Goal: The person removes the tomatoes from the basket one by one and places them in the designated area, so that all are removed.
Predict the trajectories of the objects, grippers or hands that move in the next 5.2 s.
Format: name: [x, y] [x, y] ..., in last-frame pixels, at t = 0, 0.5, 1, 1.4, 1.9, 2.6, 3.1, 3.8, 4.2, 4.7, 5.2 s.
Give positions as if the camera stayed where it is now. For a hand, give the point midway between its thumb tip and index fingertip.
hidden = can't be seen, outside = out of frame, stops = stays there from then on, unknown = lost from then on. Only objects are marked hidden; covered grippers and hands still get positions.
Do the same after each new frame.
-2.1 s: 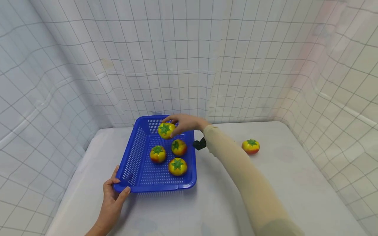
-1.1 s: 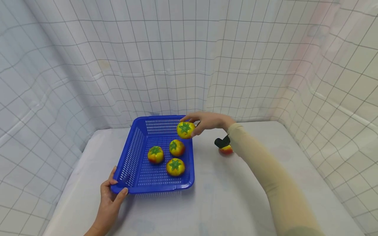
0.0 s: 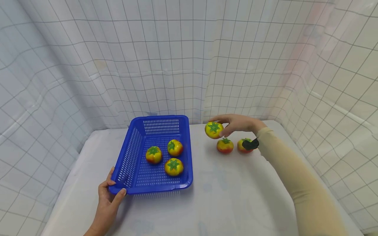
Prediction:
yellow-red tomato: [214, 130] [226, 130] [239, 131] [251, 132] [264, 135] [265, 142] [266, 144] stops
right hand: [208, 129] [222, 129] [234, 130] [245, 131] [258, 134] [260, 141] [261, 143] [262, 143] [263, 143] [271, 142] [278, 137]

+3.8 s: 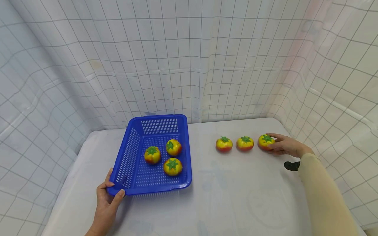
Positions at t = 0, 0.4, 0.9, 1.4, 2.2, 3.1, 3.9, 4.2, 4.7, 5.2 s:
right hand: [261, 141] [262, 141] [270, 139] [276, 135] [261, 127] [233, 129] [202, 131] [189, 131] [169, 133] [155, 135]

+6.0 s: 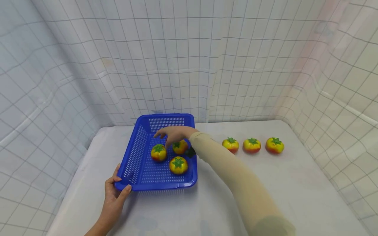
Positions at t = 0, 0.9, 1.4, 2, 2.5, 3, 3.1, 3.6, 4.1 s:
right hand: [154, 143] [154, 148] [152, 151] [151, 153] [150, 154] [147, 155] [146, 154] [147, 150] [156, 145]

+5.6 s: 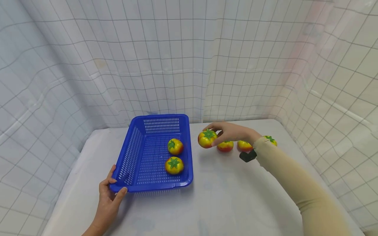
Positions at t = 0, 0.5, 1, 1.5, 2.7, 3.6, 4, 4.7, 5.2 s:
yellow-red tomato: [207, 139] [219, 146] [223, 154] [226, 162] [229, 164] stops
right hand: [202, 138] [213, 146] [218, 153] [222, 161] [223, 164] [223, 164] [224, 164] stops

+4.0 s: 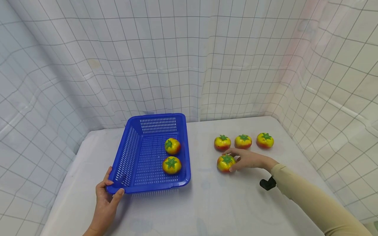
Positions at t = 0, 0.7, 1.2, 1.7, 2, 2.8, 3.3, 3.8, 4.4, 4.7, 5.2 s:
right hand: [221, 163] [221, 162] [224, 162] [230, 156] [229, 150] [211, 144] [192, 136] [178, 134] [164, 132] [162, 132] [161, 138]

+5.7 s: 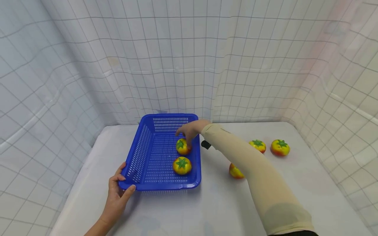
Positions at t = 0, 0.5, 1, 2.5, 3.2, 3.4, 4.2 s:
yellow-red tomato: [184, 147] [183, 147] [182, 148] [180, 137] [199, 138] [204, 139] [222, 142]
right hand: [175, 142] [176, 144] [175, 147] [173, 137] [191, 137] [196, 137] [214, 141]

